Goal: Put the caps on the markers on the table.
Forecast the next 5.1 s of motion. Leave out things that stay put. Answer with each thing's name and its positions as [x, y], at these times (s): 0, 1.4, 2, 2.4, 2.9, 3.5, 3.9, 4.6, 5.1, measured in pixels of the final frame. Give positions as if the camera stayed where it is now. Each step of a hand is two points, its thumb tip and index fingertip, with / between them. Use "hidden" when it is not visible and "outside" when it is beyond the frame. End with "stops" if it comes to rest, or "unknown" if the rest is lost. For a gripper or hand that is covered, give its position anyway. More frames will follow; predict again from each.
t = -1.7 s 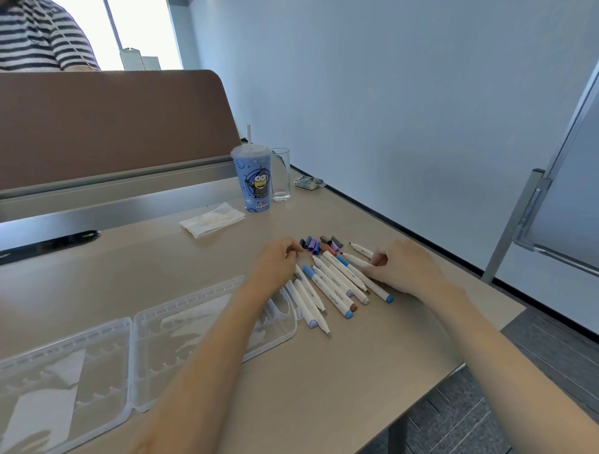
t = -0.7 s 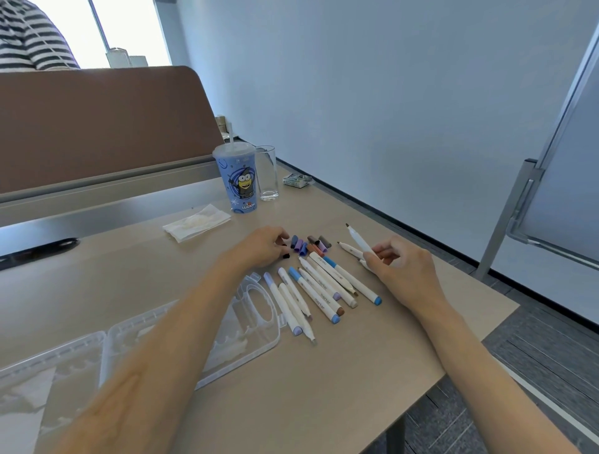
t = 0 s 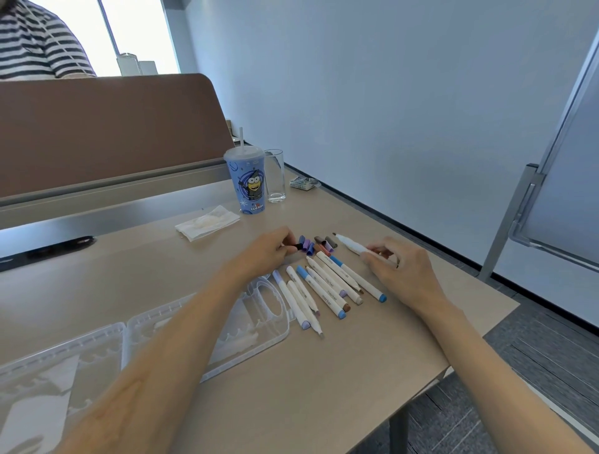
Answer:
white marker with black tip: [360, 249] [359, 252] [372, 262] [368, 278] stops
black marker cap: [299, 246] [325, 247] [350, 246] [342, 259] stops
navy marker cap: hidden hidden hidden hidden [300, 243] [296, 240] [307, 241] [311, 250] [311, 251]
left hand: [294, 247]/[294, 245] [321, 247]/[331, 248] [312, 257]/[324, 251] [298, 252]/[304, 247] [290, 243]/[307, 236] [292, 242]/[294, 239] [309, 244]/[309, 240] [299, 246]/[308, 245] [299, 246]/[308, 243]
right hand: [364, 254]/[362, 249] [357, 253]/[348, 250] [367, 263]/[369, 262] [373, 254]/[373, 255] [387, 237]/[380, 238] [388, 242]/[379, 242] [374, 260]/[375, 257] [386, 252]/[381, 262] [376, 260]/[379, 262]

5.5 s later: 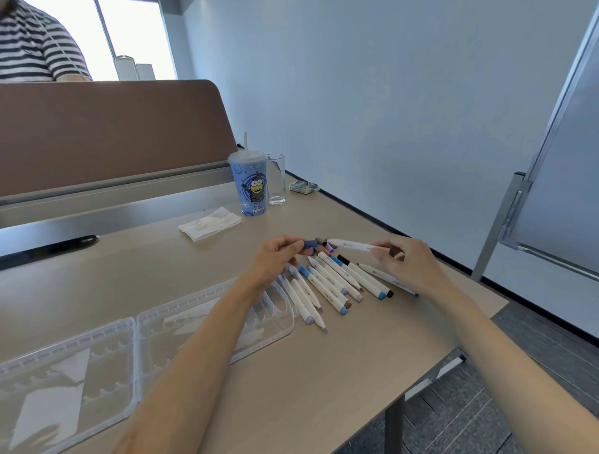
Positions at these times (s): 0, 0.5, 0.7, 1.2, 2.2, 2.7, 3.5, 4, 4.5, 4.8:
white marker with blue tip: [360, 247] [357, 249] [352, 249] [353, 243] [374, 243] [372, 259] hidden hidden [372, 257] [373, 251]
white marker with navy tip: [387, 278] [387, 278] [387, 278] [387, 278] [387, 278] [383, 275] [356, 256] [368, 246] [380, 271] [380, 271]
navy marker cap: [310, 244] [313, 246] [315, 247] [314, 242] [311, 242] [316, 249] [322, 250] [339, 238] [353, 258] [353, 258]
left hand: [299, 242]/[306, 243] [301, 244]/[309, 242] [305, 245]/[313, 244] [302, 244]/[314, 238] [301, 243]/[305, 239] [308, 248]/[311, 245] [313, 248]/[319, 248] [313, 232]/[323, 231] [306, 246]/[316, 245] [300, 248]/[314, 244]
right hand: [373, 248]/[368, 244] [370, 250]/[362, 245] [364, 251]/[360, 242] [363, 249]/[362, 240] [390, 242]/[386, 242] [372, 273]/[379, 274] [348, 256]/[343, 252] [358, 241]/[352, 240] [375, 254]/[374, 250] [376, 251]/[375, 248]

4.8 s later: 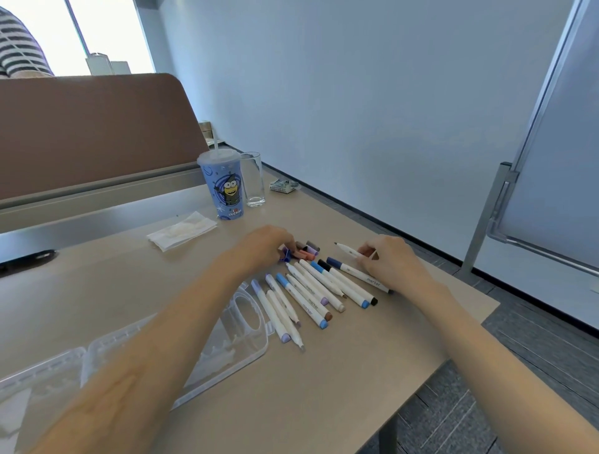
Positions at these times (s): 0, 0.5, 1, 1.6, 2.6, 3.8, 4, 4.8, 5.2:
white marker with blue tip: [356, 254] [345, 249] [339, 248] [352, 244] [363, 270] stops
blue marker cap: [285, 255] [291, 250] [306, 249] [320, 243] [333, 254] stops
white marker with purple tip: [284, 300] [284, 300] [284, 300] [284, 300] [282, 298] [254, 224] [259, 224] [278, 251] [301, 294]
purple marker cap: [229, 262] [229, 262] [229, 262] [229, 262] [234, 265] [233, 262] [238, 259] [247, 268] [274, 275]
left hand: [278, 254]/[294, 248] [288, 249]/[292, 245] [305, 251]/[307, 246] [310, 245]/[317, 241] [231, 265]/[245, 252] [232, 269]/[235, 262] [237, 266]/[240, 258] [241, 268]/[253, 271] [267, 272]/[273, 274]
right hand: [359, 254]/[358, 250] [349, 251]/[344, 246] [341, 248]/[330, 241] [349, 245]/[342, 238] [271, 282]/[277, 284] [260, 212]/[265, 209] [262, 213]/[270, 210] [275, 251]/[276, 250] [298, 295]/[295, 292]

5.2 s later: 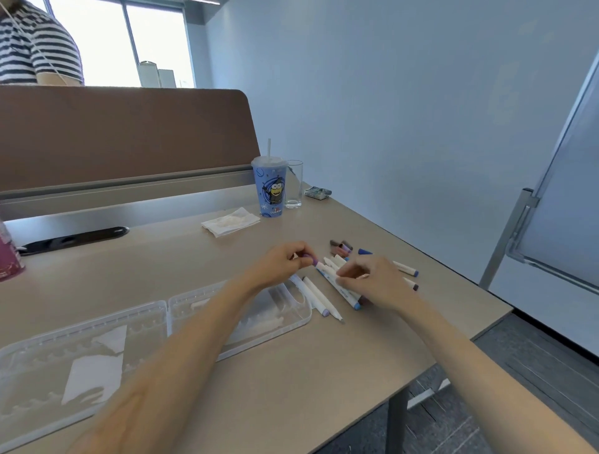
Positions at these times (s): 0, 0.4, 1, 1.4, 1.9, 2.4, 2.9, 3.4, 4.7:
white marker with purple tip: [340, 279] [347, 284] [348, 289] stops
purple marker cap: [315, 263] [328, 262] [325, 270] stops
white marker with gray tip: [324, 300] [324, 300] [329, 295] [352, 250] [387, 240] [396, 242] [375, 244] [360, 251] [318, 299]
gray marker cap: [346, 245] [346, 245] [346, 245] [350, 240] [355, 235] [359, 229] [345, 229] [337, 240] [301, 275]
left hand: [311, 259]/[316, 261] [310, 275]/[315, 261] [317, 283]/[326, 280] [338, 262]/[341, 260] [343, 231]/[351, 229] [362, 231]/[361, 230] [339, 230]/[343, 226] [330, 241]/[335, 237] [327, 247]/[338, 244]
right hand: [338, 280]/[336, 277] [342, 281]/[345, 277] [367, 265]/[363, 268] [357, 257]/[356, 250] [388, 233]/[386, 233] [394, 235]/[392, 234] [378, 244]/[372, 235] [358, 250]/[349, 242] [364, 252]/[365, 257]

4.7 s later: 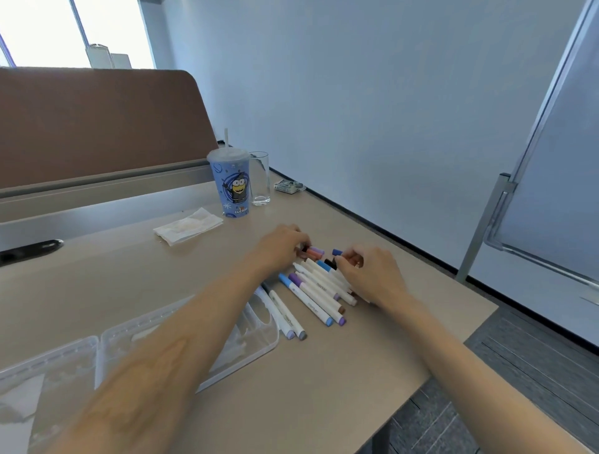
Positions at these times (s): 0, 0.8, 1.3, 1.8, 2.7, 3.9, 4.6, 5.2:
white marker with lilac tip: [316, 281] hidden hidden hidden [363, 243] [353, 243] [330, 293] [334, 300]
lilac marker cap: [316, 251] [316, 251] [316, 251] [316, 251] [322, 248] [314, 243] [308, 280] [306, 278]
dark brown marker cap: [304, 248] [283, 252] [276, 256] [272, 260] [290, 263] stops
left hand: [299, 249]/[310, 245] [284, 255]/[291, 249] [275, 261]/[284, 254] [279, 260]/[283, 255] [322, 244]/[319, 244] [316, 243]/[319, 242] [285, 255]/[295, 255] [292, 253]/[297, 255]
right hand: [338, 255]/[340, 259] [342, 260]/[335, 260] [336, 274]/[324, 275] [313, 285]/[323, 284] [369, 249]/[367, 260] [370, 242]/[361, 236] [337, 291]/[349, 297] [326, 274]/[335, 276]

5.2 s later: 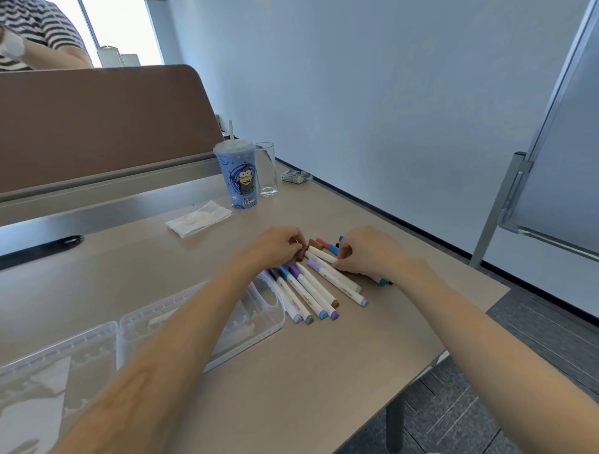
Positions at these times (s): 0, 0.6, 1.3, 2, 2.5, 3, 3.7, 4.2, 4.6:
white marker with dark brown tip: [332, 261] [357, 224] [364, 229] [347, 233] [351, 247] [351, 267] [352, 277] stops
dark brown marker cap: [299, 252] [300, 255] [301, 247] [309, 243] [319, 244] [324, 258] stops
reddish pink marker cap: [319, 243] [319, 243] [319, 243] hidden hidden [320, 241] [300, 234] [300, 242] [289, 237]
left hand: [299, 242]/[304, 243] [307, 252]/[302, 247] [304, 250]/[311, 243] [307, 247]/[318, 243] [319, 245]/[328, 242] [313, 242]/[317, 237] [307, 240]/[311, 233] [312, 248]/[311, 241] [296, 243]/[296, 238]
right hand: [332, 261]/[341, 262] [359, 230]/[350, 237] [356, 233]/[357, 228] [347, 235]/[346, 233] [344, 244]/[338, 241] [344, 261]/[342, 260] [371, 232]/[365, 233] [369, 250]/[363, 249] [374, 248]/[366, 244]

